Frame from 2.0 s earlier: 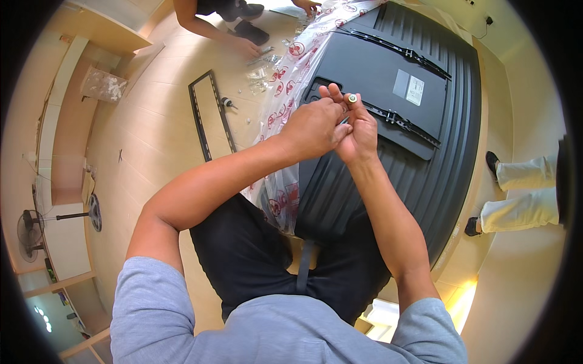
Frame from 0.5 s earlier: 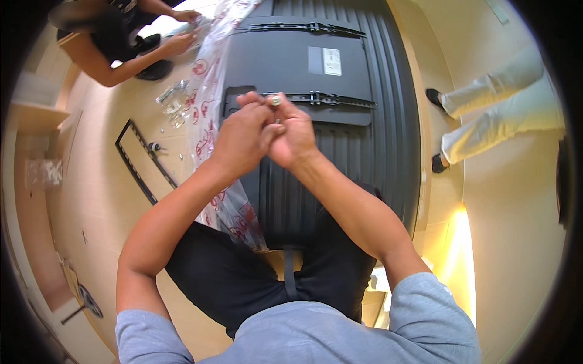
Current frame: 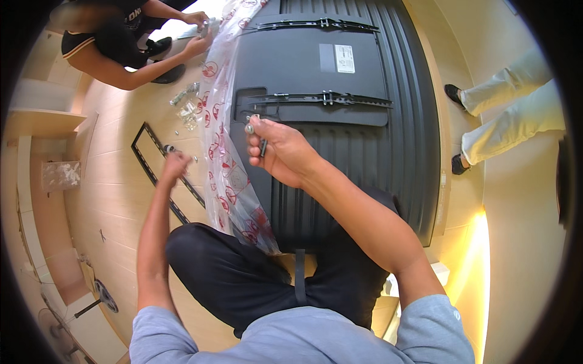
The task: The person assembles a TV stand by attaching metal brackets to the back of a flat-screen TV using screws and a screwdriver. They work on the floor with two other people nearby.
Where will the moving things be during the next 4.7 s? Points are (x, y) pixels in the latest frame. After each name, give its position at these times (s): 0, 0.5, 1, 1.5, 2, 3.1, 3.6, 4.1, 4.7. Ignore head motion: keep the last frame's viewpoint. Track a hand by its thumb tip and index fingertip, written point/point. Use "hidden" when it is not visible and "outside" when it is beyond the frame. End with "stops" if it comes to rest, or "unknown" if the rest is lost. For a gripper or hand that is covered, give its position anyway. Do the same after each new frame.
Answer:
silver screw with washer: (250, 129) (258, 125) (268, 104) (303, 84) (312, 82) (300, 93) (301, 95) hidden hidden
small bunch of spare screws and washers: (263, 147) (272, 143) (281, 124) (315, 105) (349, 104) (352, 99) (353, 99) (354, 100) (359, 98)
left hand: (191, 158)/(187, 164) (197, 163)/(194, 170) (260, 108)/(264, 101) (307, 85)/(305, 82) (308, 76)/(310, 75) (300, 90)/(301, 91) (299, 91)/(301, 87) (303, 95)/(305, 93) (301, 99)/(311, 93)
right hand: (253, 119)/(253, 132) (262, 117)/(261, 128) (276, 94)/(271, 104) (317, 71)/(308, 86) (346, 78)/(342, 81) (351, 75)/(343, 74) (351, 74)/(345, 73) (350, 76)/(345, 75) (355, 75)/(347, 74)

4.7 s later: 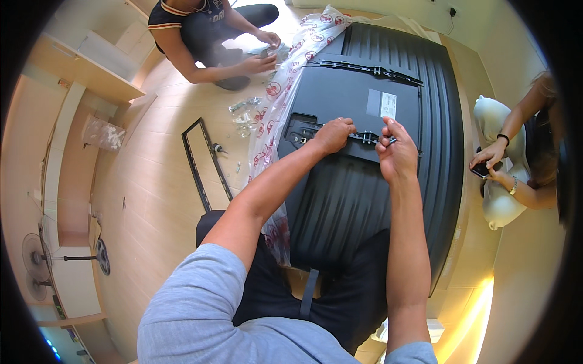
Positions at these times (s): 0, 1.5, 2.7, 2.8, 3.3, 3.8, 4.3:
small bunch of spare screws and washers: (392, 140) (393, 140) (389, 139) (389, 139) (425, 164) hidden hidden
left hand: (345, 134)/(354, 131) (350, 131)/(349, 130) (345, 116)/(344, 113) (350, 122)/(350, 117) (337, 108)/(339, 102) (341, 80)/(341, 84) (324, 116)/(324, 118)
right hand: (392, 120)/(386, 118) (393, 119)/(388, 117) (387, 119)/(385, 118) (387, 119)/(385, 118) (426, 145)/(421, 141) (365, 125)/(370, 133) (350, 130)/(360, 134)

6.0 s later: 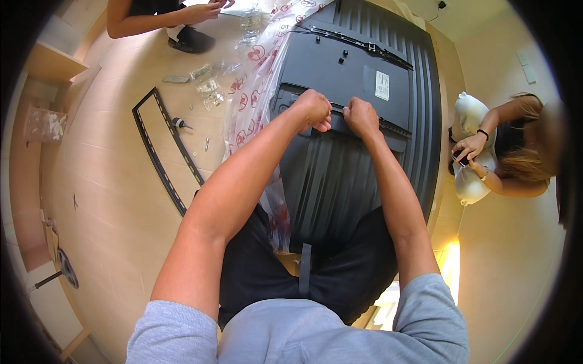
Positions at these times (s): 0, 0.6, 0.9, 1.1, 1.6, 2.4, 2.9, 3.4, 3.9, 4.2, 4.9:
silver screw with washer: (345, 110) (345, 106) (344, 107) (344, 104) (345, 107) (372, 91) (386, 91) (381, 94) (381, 86) (386, 96) (377, 91)
left hand: (328, 112)/(330, 110) (330, 112)/(329, 108) (329, 112)/(327, 108) (331, 114)/(328, 110) (323, 111)/(326, 113) (330, 100)/(332, 104) (348, 106)/(336, 104) (345, 105)/(333, 105) (373, 73)/(367, 86) (375, 79)/(370, 93) (352, 78)/(357, 79)
right hand: (345, 108)/(352, 109) (346, 105)/(351, 105) (345, 104)/(352, 105) (345, 103)/(354, 107) (349, 104)/(353, 103) (372, 90)/(372, 95) (384, 89)/(383, 94) (379, 91)/(378, 97) (382, 86)/(377, 90) (387, 93)/(379, 97) (378, 92)/(368, 93)

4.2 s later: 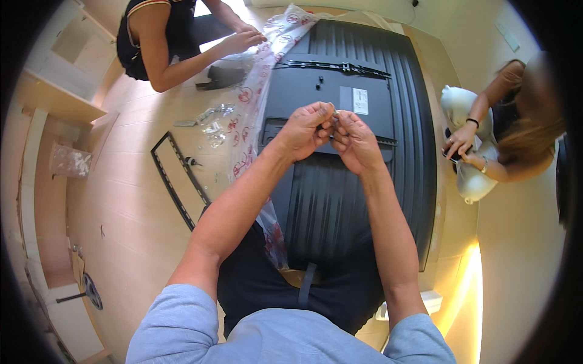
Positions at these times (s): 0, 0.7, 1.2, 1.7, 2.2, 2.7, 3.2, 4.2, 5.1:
silver screw with washer: (335, 116) (329, 113) (326, 114) (330, 115) (329, 119) (328, 126) (317, 126) stops
black plastic spacer: hidden (315, 118) (318, 112) (325, 114) (326, 120) (324, 127) (316, 129) (318, 132) hidden
left hand: (328, 103)/(327, 116) (312, 107)/(318, 106) (322, 116)/(321, 108) (324, 119)/(326, 110) (328, 122)/(329, 117) (323, 129)/(327, 122) (319, 125)/(317, 120) (320, 132)/(323, 125) (318, 126)/(322, 125)
right hand: (344, 112)/(339, 118) (339, 113)/(329, 116) (334, 113)/(329, 118) (335, 115)/(331, 123) (337, 115)/(332, 118) (332, 123)/(328, 125) (369, 112)/(362, 109) (383, 113)/(376, 111) (377, 113)/(370, 112)

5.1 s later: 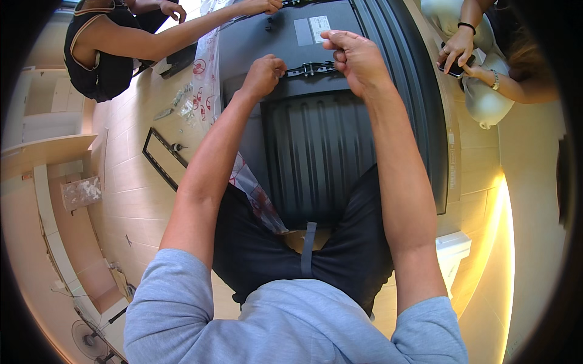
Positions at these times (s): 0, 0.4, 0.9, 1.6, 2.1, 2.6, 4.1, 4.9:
right hand: (329, 34)/(322, 36) (295, 77)/(296, 63) (297, 78)/(297, 70) (298, 79)/(297, 72) (297, 79)/(297, 71) (298, 79)/(297, 70) (323, 79)/(322, 58) (325, 60)/(328, 59)

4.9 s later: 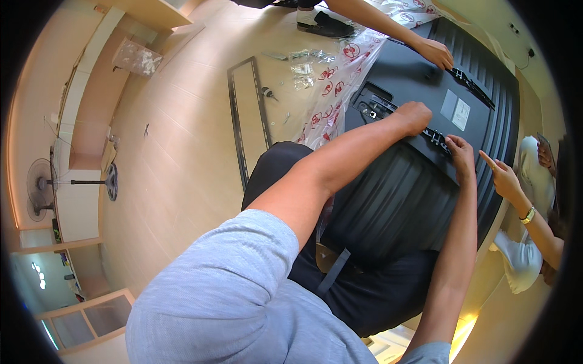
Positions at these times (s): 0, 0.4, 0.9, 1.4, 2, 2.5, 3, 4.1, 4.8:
small bunch of spare screws and washers: hidden hidden hidden (466, 171) (473, 164) (492, 165) (499, 175) (475, 163) (461, 157)
stubby black screwdriver: (269, 93) (269, 93) (272, 95) (273, 106) (274, 121) (283, 121) (282, 121) (278, 125) (286, 105)
left hand: (419, 123)/(420, 123) (420, 129)/(425, 123) (272, 96)/(278, 90) (275, 94)/(276, 94) (282, 116)/(280, 118) (286, 126)/(281, 122) (284, 123)/(280, 121) (284, 119)/(284, 121) (295, 95)/(295, 95)
right hand: (447, 137)/(446, 137) (450, 137)/(446, 137) (465, 167)/(461, 164) (482, 162)/(466, 151) (486, 157)/(474, 144) (508, 164)/(496, 146) (517, 178)/(506, 156) (492, 155)/(477, 144) (485, 154)/(468, 137)

